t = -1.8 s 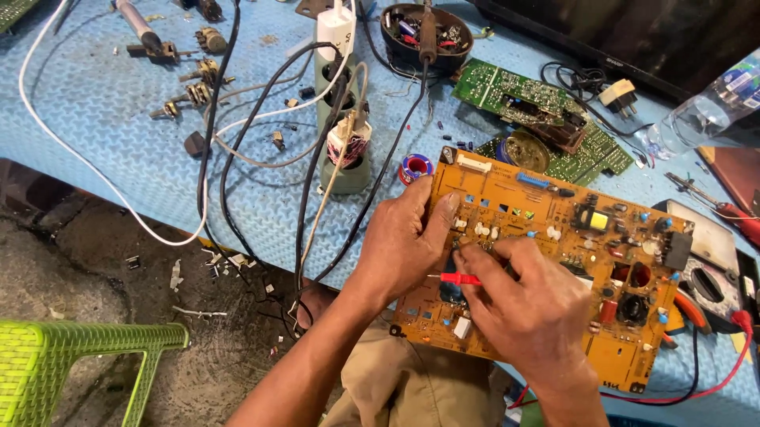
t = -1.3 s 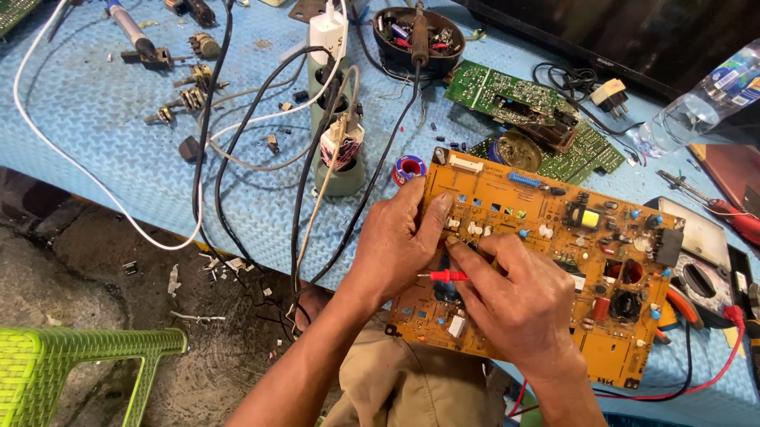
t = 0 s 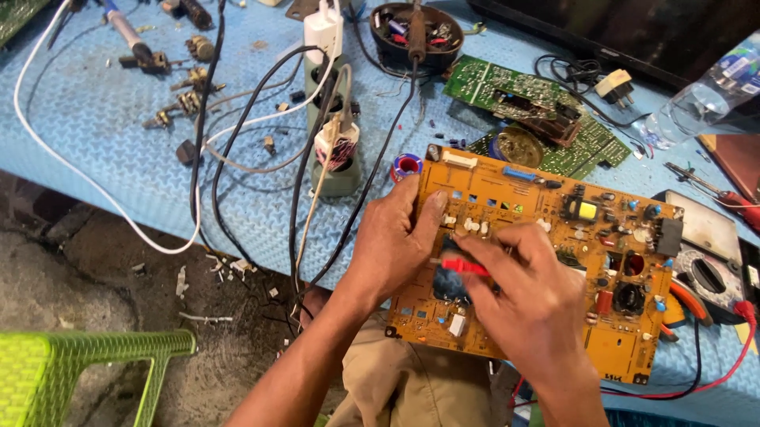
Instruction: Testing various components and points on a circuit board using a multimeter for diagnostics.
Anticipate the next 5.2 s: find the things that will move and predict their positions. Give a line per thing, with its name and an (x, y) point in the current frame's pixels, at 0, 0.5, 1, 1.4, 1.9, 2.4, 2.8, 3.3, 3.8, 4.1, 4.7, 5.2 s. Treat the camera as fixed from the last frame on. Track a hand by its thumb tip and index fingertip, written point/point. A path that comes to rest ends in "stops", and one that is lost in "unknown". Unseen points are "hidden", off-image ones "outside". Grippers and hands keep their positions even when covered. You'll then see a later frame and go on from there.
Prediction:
large orange circuit board: (537, 263) (549, 268) (556, 272) stops
red multimeter probe: (467, 268) (373, 426) outside outside outside stops
left hand: (441, 195)/(418, 218) (448, 198)/(451, 204) (453, 200)/(424, 229) (454, 202)/(424, 229) (459, 200)/(466, 196) (457, 202)/(461, 204) (458, 205)/(463, 190) (455, 202)/(461, 194) (455, 205)/(460, 196) (456, 204)/(463, 195) (456, 204)/(461, 200) (455, 204)/(458, 202)
right hand: (467, 255)/(469, 236) (369, 419)/(376, 409) outside/(362, 426) outside/(362, 424) outside/(366, 423) outside/(370, 422) outside/(366, 425) outside outside/(365, 426) outside outside outside

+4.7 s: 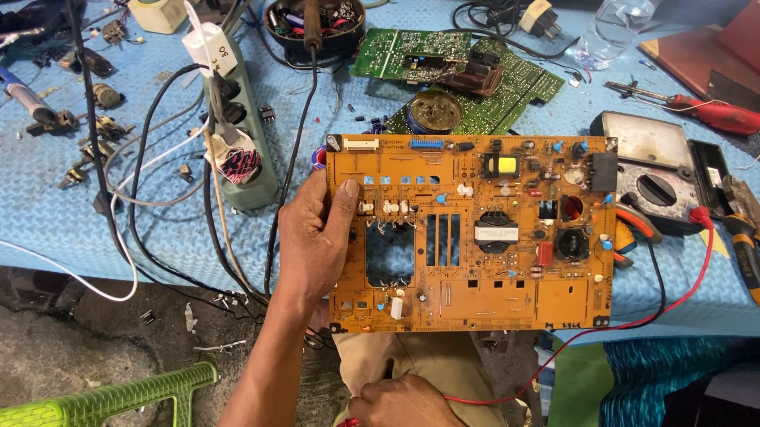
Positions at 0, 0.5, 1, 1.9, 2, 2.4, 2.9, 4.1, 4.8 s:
left hand: (350, 186)/(363, 180) (351, 186)/(362, 182) (351, 186)/(364, 179) (352, 186)/(356, 200) (351, 186)/(353, 203) (352, 186)/(347, 211) (351, 186)/(359, 197) (349, 186)/(362, 173) (350, 186)/(361, 180)
right hand: (356, 422)/(362, 418) (357, 424)/(363, 421) (356, 424)/(363, 418) (355, 422)/(362, 419) (357, 422)/(360, 419) (361, 422)/(364, 421) (359, 424)/(364, 422) outside/(362, 417) outside/(355, 411)

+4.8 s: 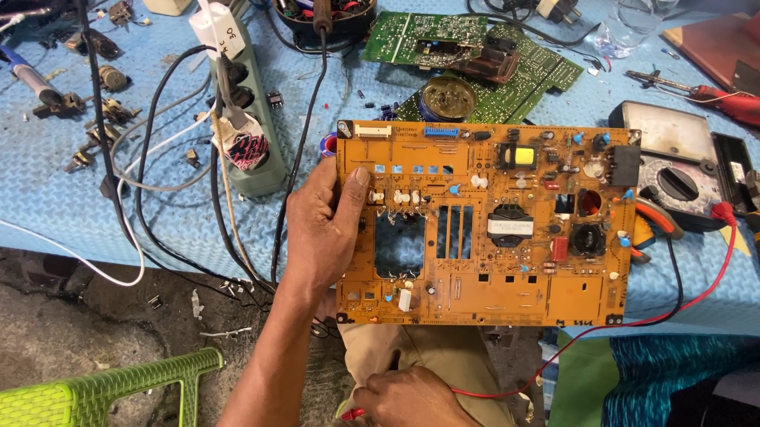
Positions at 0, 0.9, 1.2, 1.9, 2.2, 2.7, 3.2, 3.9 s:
large orange circuit board: (486, 224) (466, 228) (458, 226) (457, 223) (468, 225) (483, 230) stops
red multimeter probe: (354, 414) (424, 369) (419, 360) (409, 365) outside (352, 418) stops
left hand: (361, 175)/(372, 169) (356, 177)/(339, 207) (355, 175)/(335, 205) (352, 174)/(341, 201) (355, 177)/(345, 204) (356, 175)/(372, 165) stops
right hand: (351, 426)/(360, 401) (401, 328)/(426, 299) (400, 318)/(421, 298) (389, 322)/(408, 300) outside/(328, 385) (364, 408)/(349, 380) (369, 403)/(349, 383) (373, 402)/(352, 381)

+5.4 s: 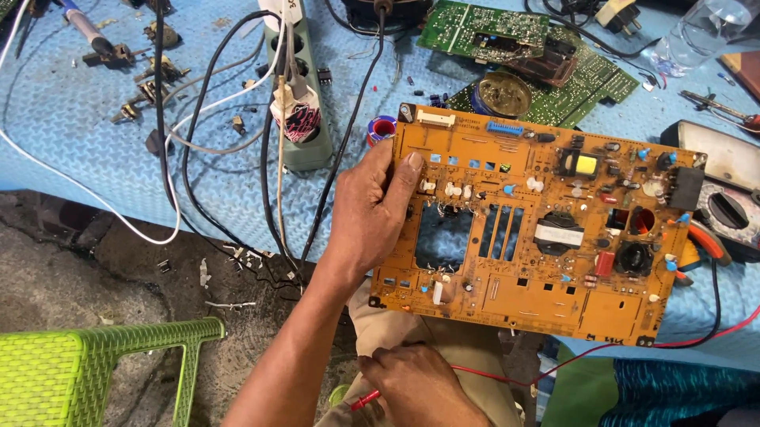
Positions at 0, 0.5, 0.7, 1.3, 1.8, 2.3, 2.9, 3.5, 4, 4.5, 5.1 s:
red multimeter probe: (366, 399) (366, 399) (366, 398) (366, 398) (366, 397) (364, 398) (364, 397) (365, 398) (380, 402) (533, 393) hidden
left hand: (414, 160)/(400, 184) (413, 159)/(415, 169) (413, 159)/(402, 183) (412, 158)/(418, 168) (411, 159)/(424, 155) (411, 158)/(425, 150) (411, 157)/(425, 151) (412, 158)/(418, 163) (414, 157)/(425, 159) (415, 154)/(425, 166) (420, 162)/(434, 150)
right hand: (380, 391)/(363, 362) (384, 391)/(363, 364) (385, 390)/(362, 363) (383, 388)/(364, 364) (384, 389)/(363, 363) (388, 390)/(364, 365) (387, 388)/(364, 363) (379, 389)/(366, 365) (361, 396)/(361, 370) (516, 402)/(523, 383) (504, 326)/(498, 312)

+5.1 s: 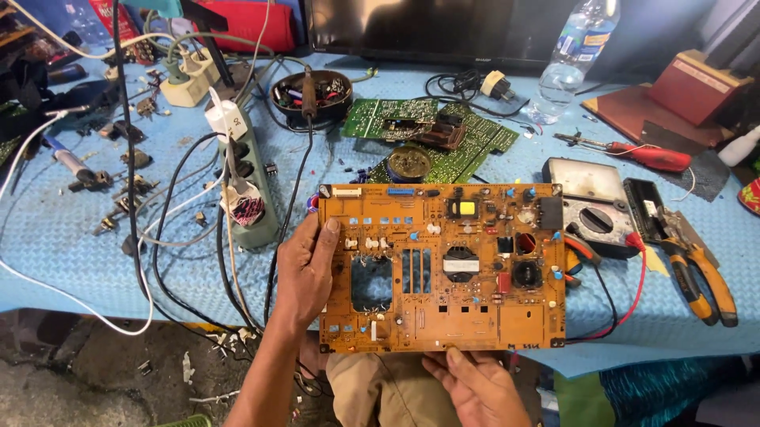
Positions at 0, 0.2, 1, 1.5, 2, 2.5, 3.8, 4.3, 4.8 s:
left hand: (334, 226)/(349, 215) (333, 227)/(350, 221) (327, 226)/(331, 248) (326, 223)/(335, 248) (327, 225)/(332, 250) (328, 227)/(333, 252) (330, 228)/(336, 253) (329, 228)/(341, 245) (331, 229)/(332, 254)
right hand: (455, 352)/(449, 340) (438, 350)/(432, 358) (431, 347)/(439, 372) (435, 351)/(436, 372) (438, 351)/(438, 373) (440, 352)/(438, 375) (442, 354)/(434, 366) stops

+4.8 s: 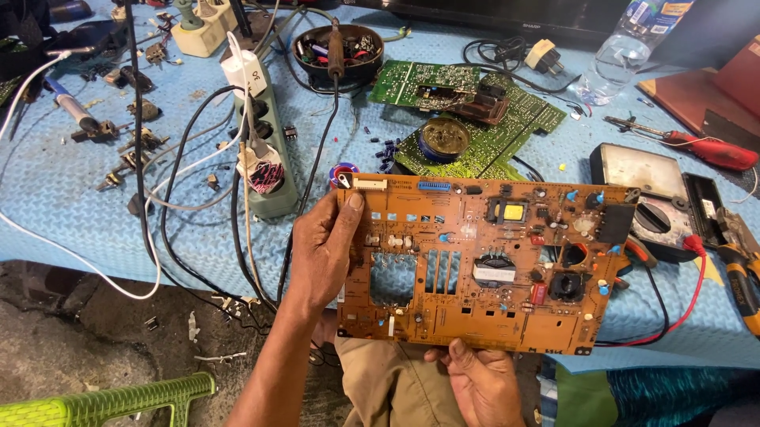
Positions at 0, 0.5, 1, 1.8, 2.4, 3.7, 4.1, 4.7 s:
left hand: (358, 204)/(357, 232) (357, 204)/(359, 233) (357, 204)/(360, 232) (354, 200)/(363, 225) (324, 276)/(358, 261) outside (327, 344)/(324, 335) (282, 261)/(319, 266)
right hand: (458, 343)/(451, 358) (458, 343)/(453, 359) (458, 343)/(457, 366) (456, 344)/(451, 361) (457, 331)/(453, 355) (456, 330)/(461, 303) (456, 334)/(462, 303) (458, 334)/(452, 354)

